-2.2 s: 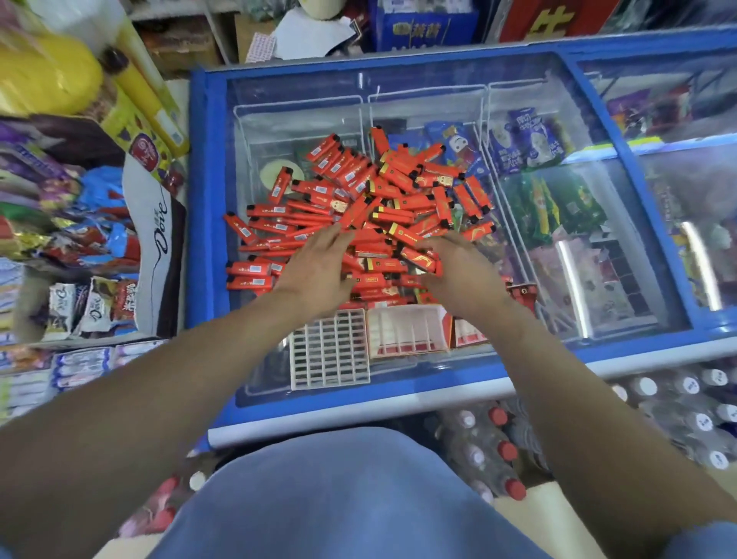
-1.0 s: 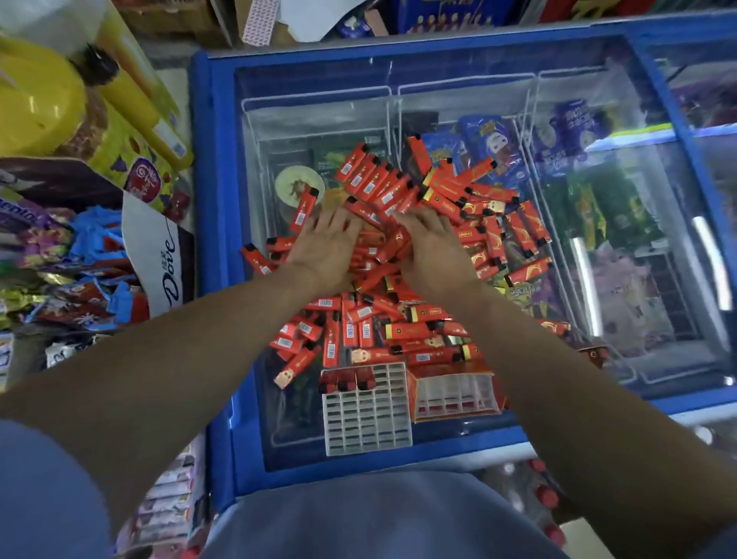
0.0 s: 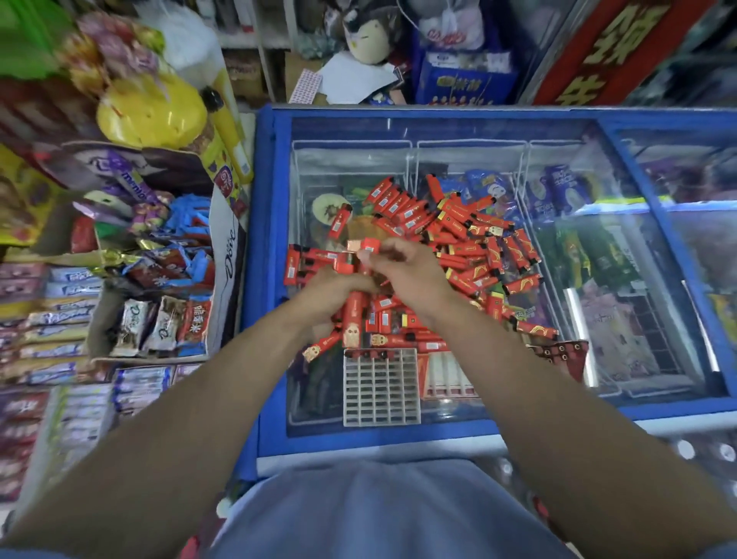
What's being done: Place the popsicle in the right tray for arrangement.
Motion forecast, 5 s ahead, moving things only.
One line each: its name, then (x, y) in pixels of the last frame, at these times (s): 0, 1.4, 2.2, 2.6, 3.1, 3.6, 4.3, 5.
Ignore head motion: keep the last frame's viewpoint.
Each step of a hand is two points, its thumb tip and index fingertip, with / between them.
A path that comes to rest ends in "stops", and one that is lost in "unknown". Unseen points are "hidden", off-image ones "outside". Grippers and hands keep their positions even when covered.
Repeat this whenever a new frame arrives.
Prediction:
bunch of red lighters: (351, 305) (328, 376) (327, 384) (341, 386) (338, 384) (341, 385) (341, 389) (314, 403)
red lighter: (365, 247) (410, 344) (400, 349) hidden hidden hidden hidden hidden
red lighter: hidden (334, 375) (333, 383) (352, 387) (445, 317) (418, 342) hidden hidden
red lighter: hidden hidden hidden hidden hidden (349, 384) (356, 389) (370, 377)
left hand: (383, 296)/(381, 290) (340, 343)/(338, 346) (340, 349)/(339, 350) (355, 346)/(361, 354) (355, 356)/(354, 361) (355, 372)/(361, 359) (353, 379)/(359, 361) (324, 391)/(330, 379)
right hand: (359, 254)/(361, 260) (402, 352)/(400, 343) (402, 357)/(397, 331) (343, 431)/(339, 385) (432, 326)/(428, 307) (414, 349)/(408, 334) (352, 423)/(344, 348) (377, 381)/(373, 371)

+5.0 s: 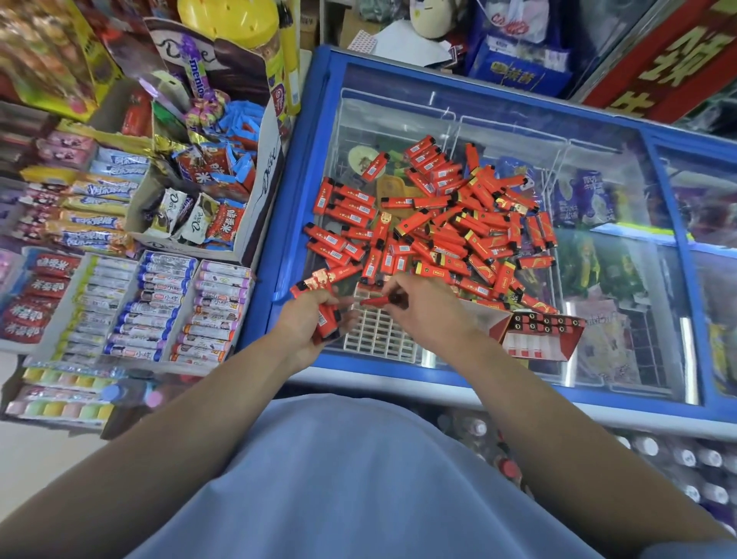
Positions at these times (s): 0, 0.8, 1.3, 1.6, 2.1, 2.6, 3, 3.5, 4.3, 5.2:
bunch of red lighters: (325, 313) (321, 312) (335, 321) (338, 316) (335, 318) (331, 317) (335, 317) (337, 315) (337, 323) (362, 327)
red lighter: (381, 301) (370, 288) hidden hidden hidden hidden hidden hidden hidden hidden
red lighter: hidden (328, 295) (366, 300) (382, 317) (393, 290) (385, 288) (382, 288) (378, 289) hidden hidden
red lighter: hidden hidden hidden hidden hidden (341, 314) (349, 309) (353, 308) (407, 293) hidden
left hand: (336, 305)/(343, 297) (332, 305)/(339, 300) (359, 313)/(366, 305) (356, 302)/(358, 298) (349, 304)/(353, 299) (347, 303)/(348, 303) (351, 299)/(348, 297) (351, 297)/(346, 295) (353, 301)/(351, 302) (387, 315)/(391, 318)
right hand: (387, 306)/(385, 296) (365, 297)/(366, 286) (353, 295)/(366, 289) (380, 326)/(397, 321) (387, 295)/(389, 279) (386, 296)/(387, 285) (379, 292)/(386, 284) (375, 294)/(381, 290) (407, 294)/(403, 284) (376, 331)/(382, 294)

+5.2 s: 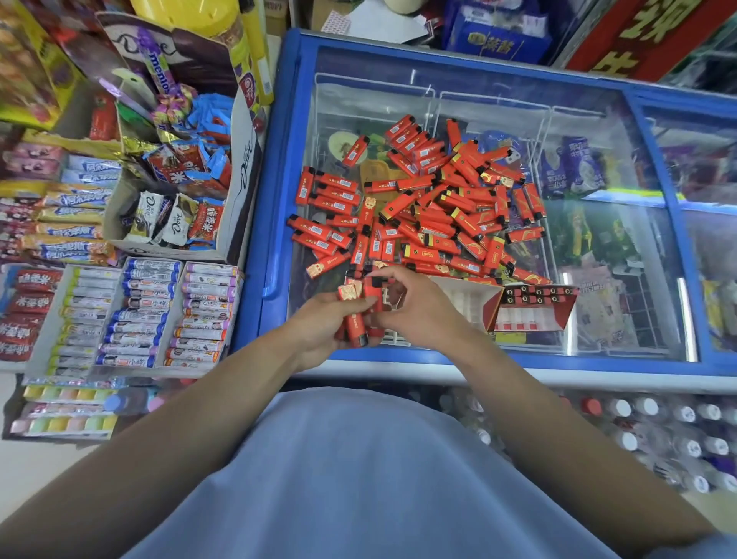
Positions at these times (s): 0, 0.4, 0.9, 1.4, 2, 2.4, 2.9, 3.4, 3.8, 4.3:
bunch of red lighters: (352, 315) (340, 309) (346, 300) (348, 301) (335, 310) (339, 307) (341, 312) (341, 310) (346, 301) (367, 285)
red lighter: (373, 304) (429, 293) (412, 279) (399, 277) hidden hidden hidden hidden hidden hidden
red lighter: hidden hidden (357, 299) (361, 299) (412, 302) (420, 282) (416, 280) hidden hidden hidden
left hand: (377, 301)/(381, 303) (359, 290)/(363, 292) (357, 295)/(366, 287) (361, 295)/(370, 292) (347, 293)/(360, 297) (346, 294)/(354, 292) (345, 303)/(357, 306) (343, 300)/(352, 298) (343, 293)/(351, 291) (345, 313)/(342, 290)
right hand: (366, 317)/(369, 280) (414, 289)/(422, 291) (400, 284)/(407, 270) (399, 279)/(403, 270) (420, 285)/(418, 282) (417, 285)/(417, 275) (413, 281)/(417, 272) (372, 311)/(377, 282) (341, 309)/(357, 305) (368, 289)/(366, 280)

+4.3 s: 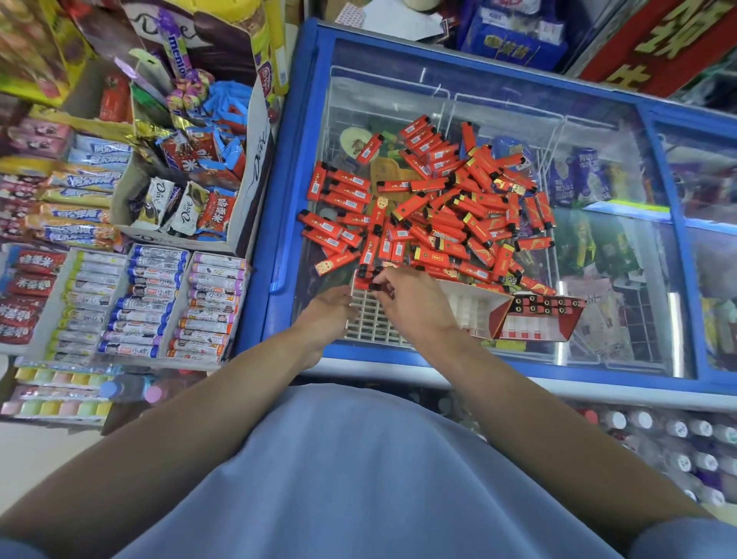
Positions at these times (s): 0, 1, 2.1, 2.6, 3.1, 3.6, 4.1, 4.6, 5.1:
bunch of red lighters: (328, 231) (340, 231) (359, 185) (357, 164) (342, 197) (339, 239) (337, 258) (312, 280) (307, 282)
red lighter: hidden hidden hidden hidden (353, 176) (355, 218) (370, 250) (394, 273) (381, 278)
left hand: (354, 313)/(351, 289) (346, 265)/(342, 209) (346, 195)/(349, 182) (369, 188)/(351, 187) (362, 191)/(369, 194) (360, 238)/(368, 236) (358, 252)/(361, 253) (335, 275)/(335, 276) (334, 277)/(335, 278)
right hand: (379, 291)/(377, 281) (393, 246)/(388, 235) (397, 195)/(397, 178) (400, 188)/(402, 181) (369, 199)/(381, 196) (370, 254)/(365, 211) (380, 270)/(372, 239) (405, 280)/(407, 265) (386, 292)/(379, 282)

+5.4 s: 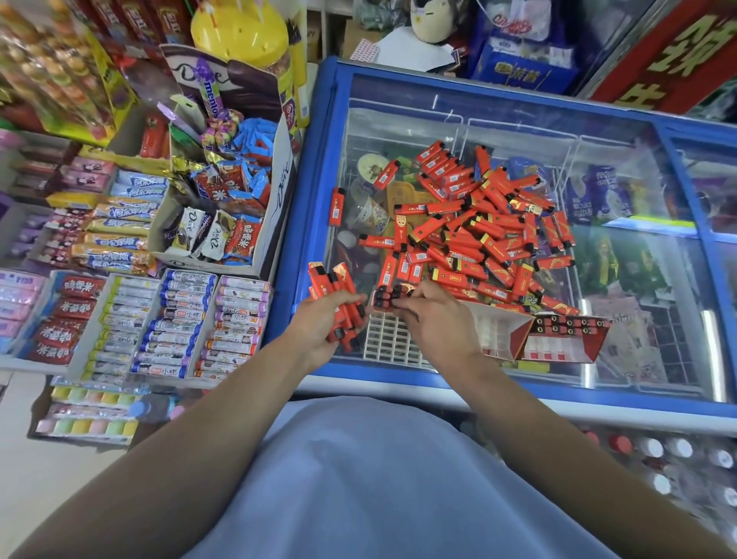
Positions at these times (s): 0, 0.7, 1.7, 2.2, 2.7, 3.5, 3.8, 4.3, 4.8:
bunch of red lighters: (337, 303) (350, 306) (356, 310) (360, 310) (359, 305) (351, 314) (350, 316) (355, 312) (381, 321)
red lighter: hidden hidden hidden (378, 313) (382, 300) (440, 326) (430, 315) (432, 307) hidden
left hand: (362, 301)/(364, 301) (378, 312)/(377, 310) (387, 317)/(383, 313) (388, 309)/(385, 308) (386, 301)/(390, 296) (385, 308)/(377, 303) (381, 311)/(378, 308) (387, 306)/(379, 301) (409, 320)/(415, 311)
right hand: (398, 311)/(395, 302) (412, 303)/(413, 306) (418, 313)/(420, 301) (417, 306)/(414, 306) (378, 320)/(394, 326) (435, 321)/(438, 327) (431, 317)/(427, 314) (429, 308)/(440, 318) (395, 296)/(390, 291)

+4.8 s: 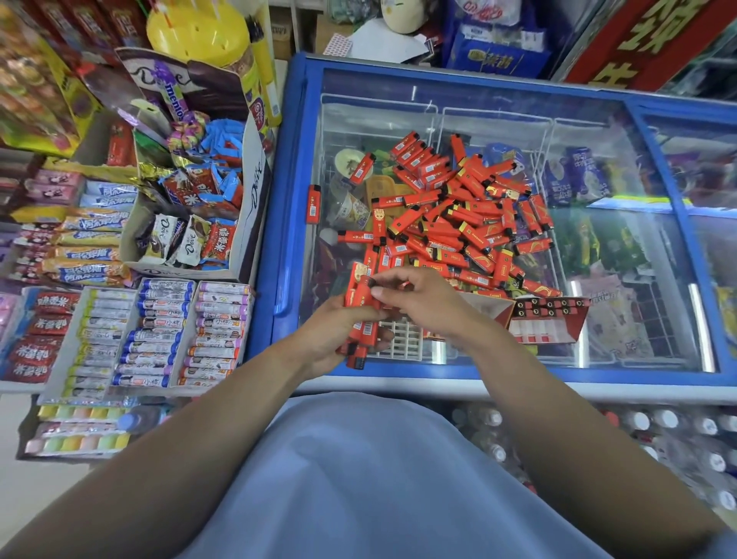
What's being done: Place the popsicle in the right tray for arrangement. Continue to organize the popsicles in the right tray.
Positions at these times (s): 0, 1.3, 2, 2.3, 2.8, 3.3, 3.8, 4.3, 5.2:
bunch of red lighters: (360, 316) (350, 309) (349, 319) (314, 318) (311, 315) (325, 317) (334, 329) (327, 328) (325, 330)
red lighter: (374, 297) (429, 300) hidden hidden hidden hidden hidden hidden hidden
red lighter: hidden hidden hidden hidden (316, 316) (331, 315) (369, 308) (397, 314) hidden
left hand: (389, 312)/(394, 303) (367, 286)/(373, 297) (379, 298)/(377, 318) (337, 289)/(342, 305) (315, 273)/(334, 302) (325, 270)/(355, 307) (339, 264)/(353, 312) (331, 293)/(347, 296) (326, 287)/(349, 302)
right hand: (373, 290)/(368, 285) (429, 298)/(434, 299) (388, 314)/(378, 296) (382, 317)/(380, 305) (370, 310)/(370, 302) (362, 290)/(362, 277) (377, 317)/(380, 299) (395, 305)/(386, 284) (352, 313)/(367, 313)

